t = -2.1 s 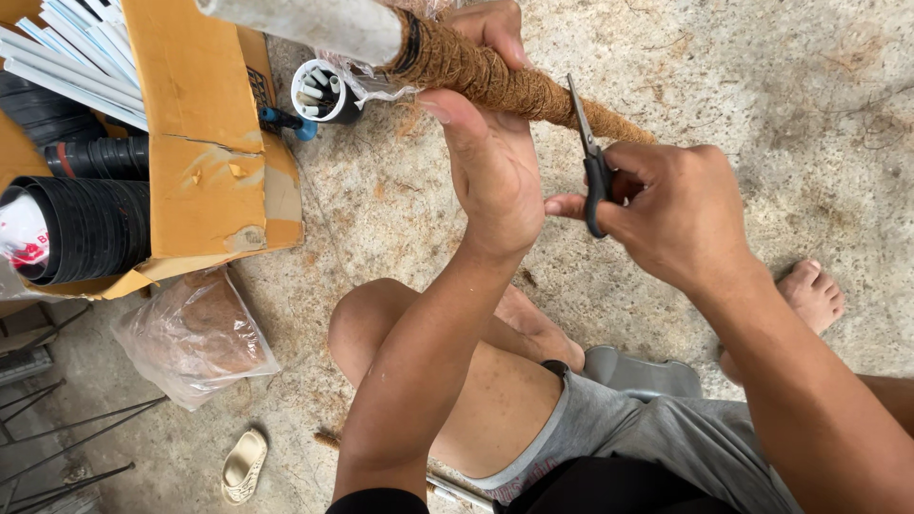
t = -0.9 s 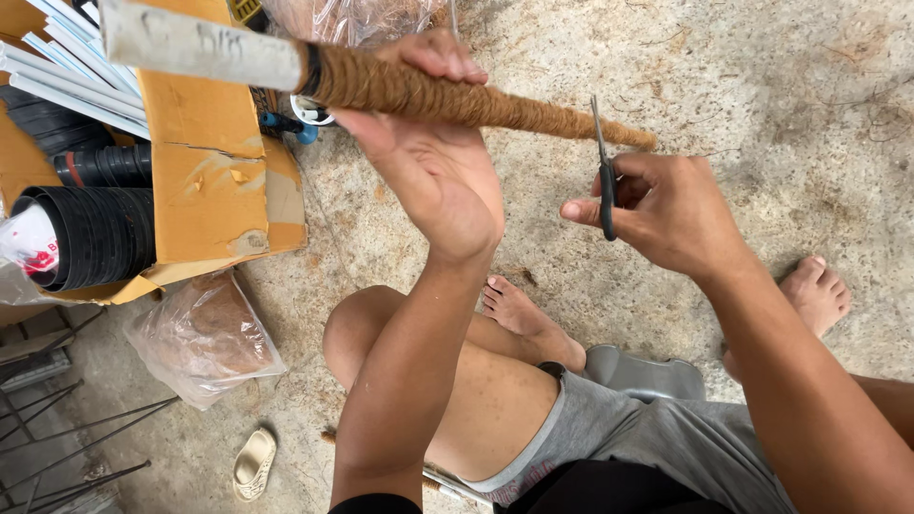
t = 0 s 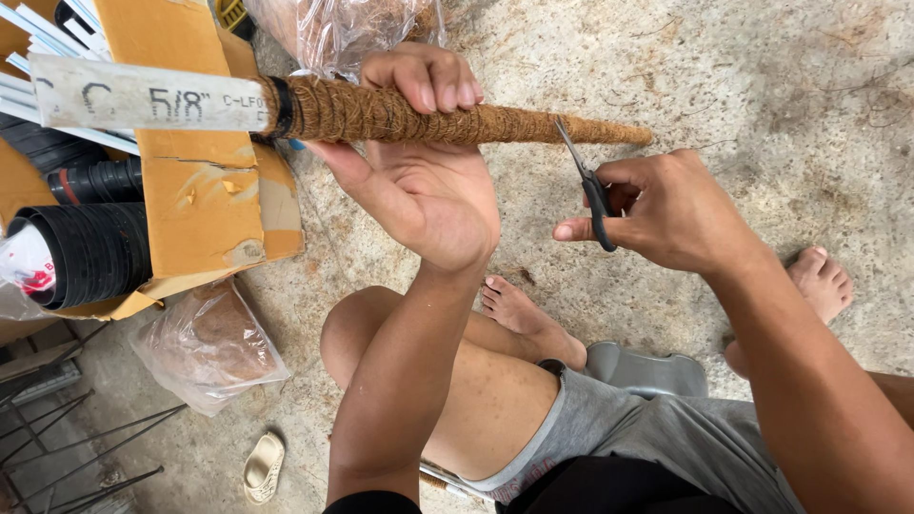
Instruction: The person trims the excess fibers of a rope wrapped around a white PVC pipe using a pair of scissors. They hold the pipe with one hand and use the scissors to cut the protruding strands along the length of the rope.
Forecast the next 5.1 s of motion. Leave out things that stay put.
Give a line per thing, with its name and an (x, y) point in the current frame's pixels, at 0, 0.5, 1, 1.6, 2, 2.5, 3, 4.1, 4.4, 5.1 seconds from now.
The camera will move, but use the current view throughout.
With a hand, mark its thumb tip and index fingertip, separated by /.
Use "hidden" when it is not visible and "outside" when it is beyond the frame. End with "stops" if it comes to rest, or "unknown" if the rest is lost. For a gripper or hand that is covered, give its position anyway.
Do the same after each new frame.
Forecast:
white PVC pipe wrapped in brown coir rope: (378, 114) (379, 116) (380, 114) (394, 126) (396, 134) (401, 159) (408, 179) (436, 212) (451, 217) (458, 230)
black-handled scissors: (588, 183) (606, 165) (604, 173) (599, 180) (603, 175) (604, 190) (596, 198) (622, 210) (633, 209) (642, 205)
left hand: (307, 152)/(426, 120) (316, 150)/(438, 124) (316, 146)/(438, 122) (324, 155)/(445, 141) (323, 167)/(447, 151) (314, 199)/(451, 172) (306, 175)/(451, 187) (362, 164)/(476, 227) (394, 169)/(489, 230) (410, 182)/(493, 246)
right hand: (559, 236)/(624, 230) (570, 219)/(629, 216) (575, 229)/(639, 224) (573, 236)/(648, 223) (573, 233)/(638, 222) (574, 250)/(642, 234) (575, 262)/(650, 247) (600, 264)/(657, 251) (616, 271)/(661, 235) (621, 268)/(663, 235)

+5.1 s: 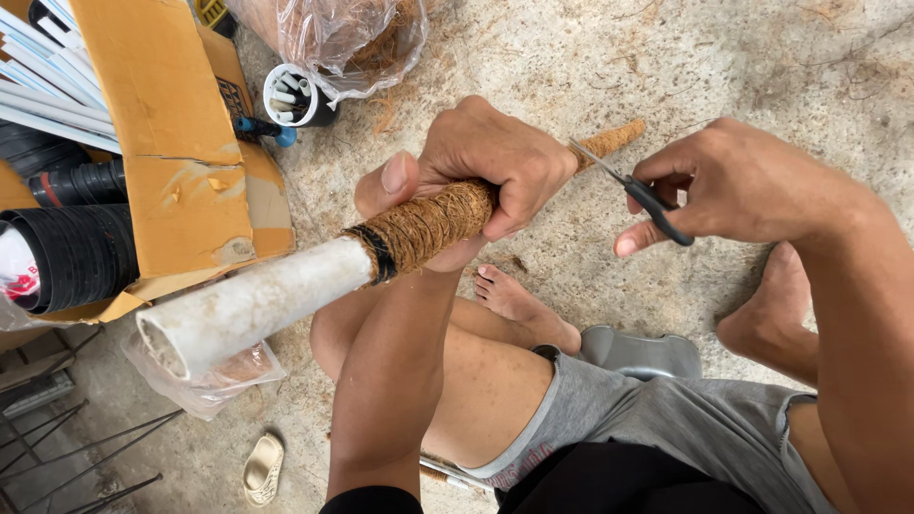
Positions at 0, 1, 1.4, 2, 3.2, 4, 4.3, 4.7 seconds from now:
white PVC pipe wrapped in brown coir rope: (440, 218) (432, 248) (443, 268) (426, 268) (439, 266) (462, 292) stops
black-handled scissors: (633, 188) (631, 200) (635, 204) (637, 205) (634, 209) (630, 205) (627, 202) (625, 214)
left hand: (384, 168)/(480, 234) (391, 194)/(472, 260) (405, 212)/(476, 268) (274, 195)/(488, 258) (320, 172)/(499, 257) (404, 195)/(501, 285) (419, 194)/(501, 293) (428, 186)/(495, 285)
right hand: (613, 254)/(655, 218) (615, 265)/(680, 233) (630, 266)/(672, 231) (611, 272)/(686, 244) (616, 271)/(691, 243) (633, 270)/(685, 237) (629, 264)/(701, 240) (628, 277)/(674, 237)

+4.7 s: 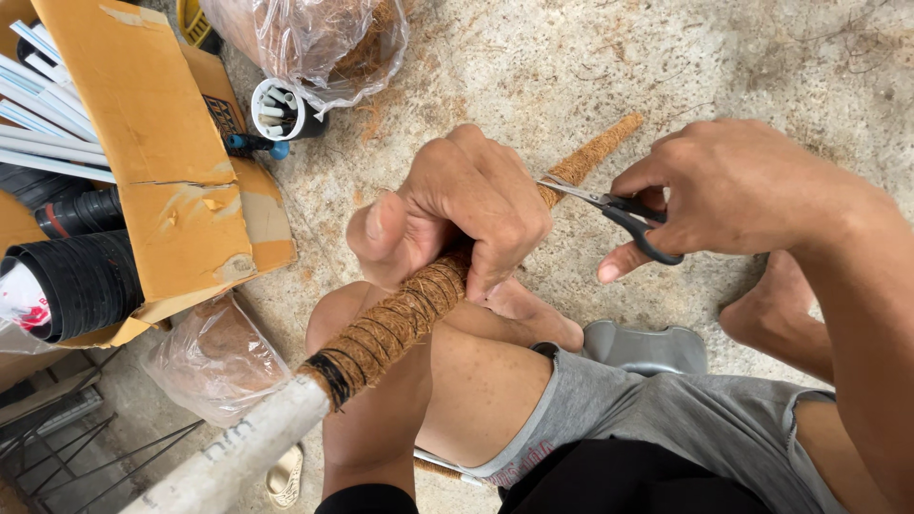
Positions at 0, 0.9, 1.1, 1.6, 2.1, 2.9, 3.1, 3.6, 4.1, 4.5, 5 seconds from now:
white PVC pipe wrapped in brown coir rope: (417, 304) (418, 304) (418, 298) (418, 309) (417, 305) (412, 310) (410, 303) (397, 290) (397, 282) (397, 279) (374, 202)
black-handled scissors: (610, 207) (612, 195) (617, 194) (627, 193) (613, 197) (612, 188) (602, 197) (612, 198) (625, 204) (618, 201) (559, 190)
left hand: (360, 209)/(465, 293) (410, 225)/(466, 292) (425, 220)/(466, 290) (430, 229)/(467, 292) (434, 234)/(463, 296) (432, 237)/(460, 294) (417, 226)/(456, 288) (403, 199)/(449, 275) (397, 181)/(449, 264) (399, 177)/(448, 262) (259, 90)/(395, 146)
right hand: (616, 271)/(661, 227) (626, 259)/(708, 214) (632, 265)/(697, 215) (641, 263)/(721, 215) (632, 272)/(697, 215) (633, 266)/(707, 204) (620, 263)/(698, 215) (631, 271)/(706, 221) (644, 279)/(713, 223) (632, 274)/(699, 230) (534, 257)/(582, 223)

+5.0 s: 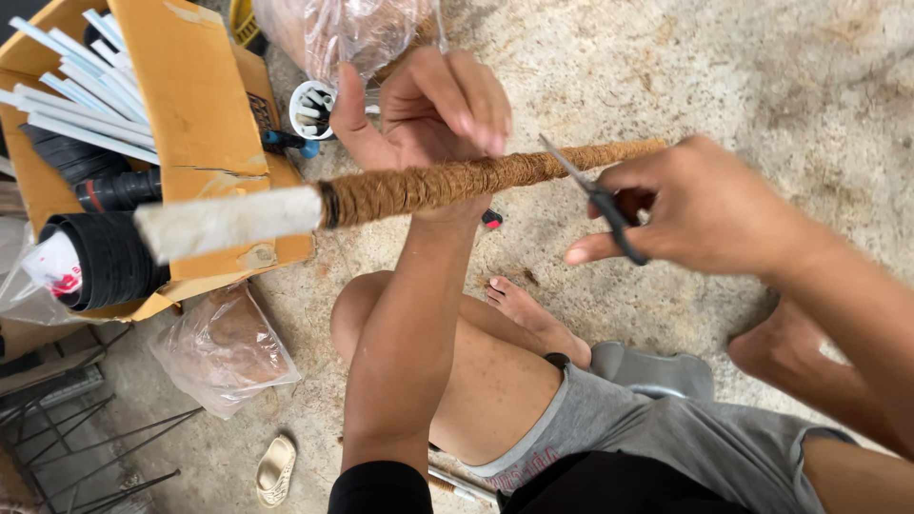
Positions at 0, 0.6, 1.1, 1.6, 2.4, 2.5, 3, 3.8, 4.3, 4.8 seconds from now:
white PVC pipe wrapped in brown coir rope: (428, 187) (284, 181) (281, 200) (290, 200) (312, 210) (311, 217) (331, 287) (361, 140) (404, 193) (415, 247)
black-handled scissors: (594, 196) (486, 203) (480, 211) (505, 201) (501, 197) (513, 185) (568, 201) (618, 144) (583, 195) (608, 203)
left hand: (340, 74)/(455, 136) outside/(204, 192) (62, 195)/(244, 229) (77, 187)/(259, 231) (107, 192)/(279, 241) (106, 203)/(280, 250) (138, 335)/(301, 324) (253, 108)/(312, 123) (479, 130)/(490, 182) (518, 186)/(503, 222)
right hand: (566, 257)/(613, 230) (455, 274)/(538, 244) (465, 304)/(547, 246) (490, 298)/(532, 230) (499, 284)/(549, 232) (515, 278)/(563, 227) (579, 291)/(633, 241) (589, 203)/(629, 185) (557, 252)/(627, 230) (586, 263)/(662, 243)

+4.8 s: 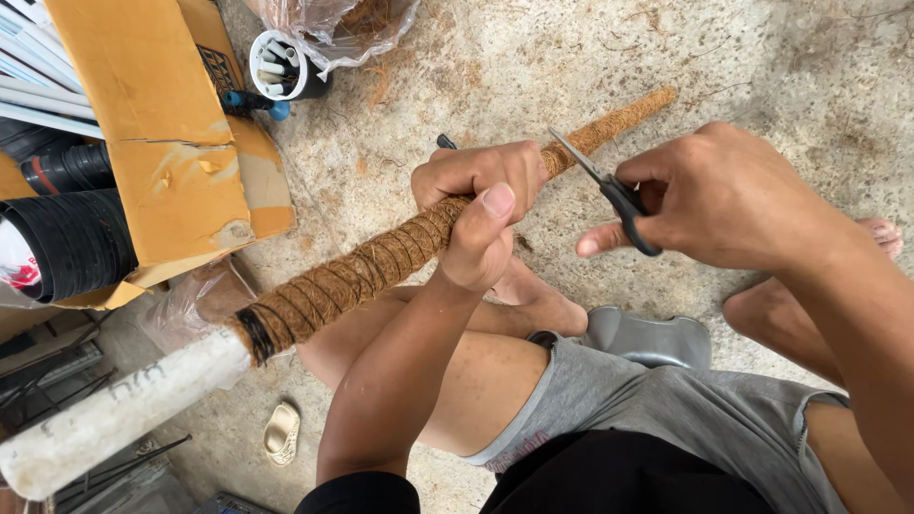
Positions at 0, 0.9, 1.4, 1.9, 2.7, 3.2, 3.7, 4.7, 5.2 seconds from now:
white PVC pipe wrapped in brown coir rope: (386, 260) (330, 172) (360, 144) (375, 152) (383, 156) (377, 157) (382, 142) (415, 186) (402, 184)
black-handled scissors: (608, 188) (579, 185) (583, 150) (575, 151) (603, 139) (616, 137) (622, 139) (639, 143) (631, 157)
left hand: (506, 189)/(489, 222) (447, 100)/(445, 126) (412, 77)/(427, 98) (427, 76)/(463, 115) (477, 73)/(477, 141) (489, 71)/(482, 138) (513, 67)/(499, 134) (532, 158)/(494, 167) (516, 151)/(498, 159)
right hand: (582, 257)/(667, 233) (538, 238)/(622, 229) (540, 209)/(620, 206) (540, 214)/(625, 194) (574, 210)/(662, 183) (593, 198)/(672, 178) (602, 204)/(663, 177) (618, 213)/(692, 181) (594, 229)/(670, 196)

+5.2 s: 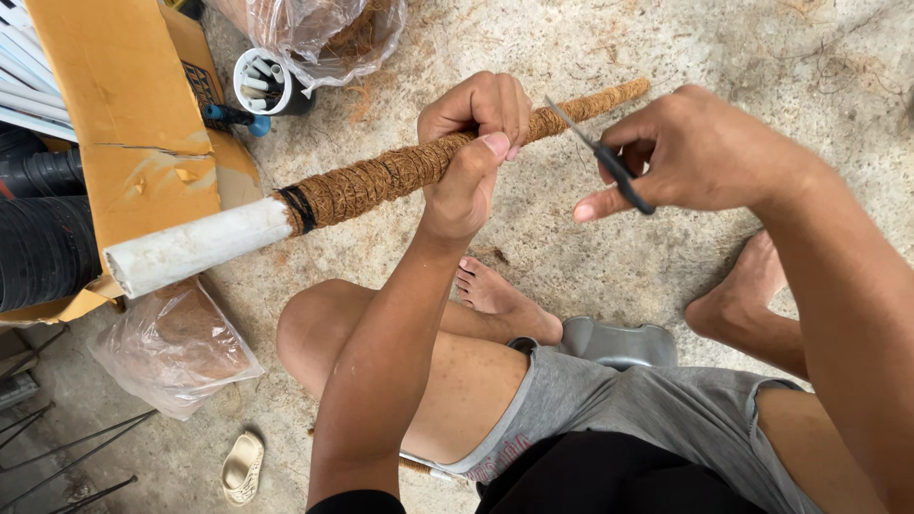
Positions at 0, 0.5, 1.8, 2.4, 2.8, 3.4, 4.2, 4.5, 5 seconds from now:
white PVC pipe wrapped in brown coir rope: (397, 171) (390, 166) (374, 134) (374, 140) (380, 147) (397, 167) (390, 158) stops
black-handled scissors: (601, 154) (592, 157) (554, 143) (559, 159) (580, 147) (582, 158) (596, 160) (595, 144) (593, 149)
left hand: (502, 138)/(484, 150) (493, 139)/(476, 149) (428, 60)/(447, 112) (447, 61)/(455, 117) (470, 68)/(464, 123) (519, 103)/(488, 143) (495, 113)/(474, 130) (497, 110)/(473, 134) (503, 105)/(479, 136)
right hand: (572, 220)/(638, 190) (566, 224)/(646, 204) (527, 204)/(602, 193) (542, 221)/(625, 199) (548, 212)/(636, 199) (563, 222)/(651, 202) (576, 229)/(649, 199) (577, 208)/(646, 188) (572, 213)/(636, 188)

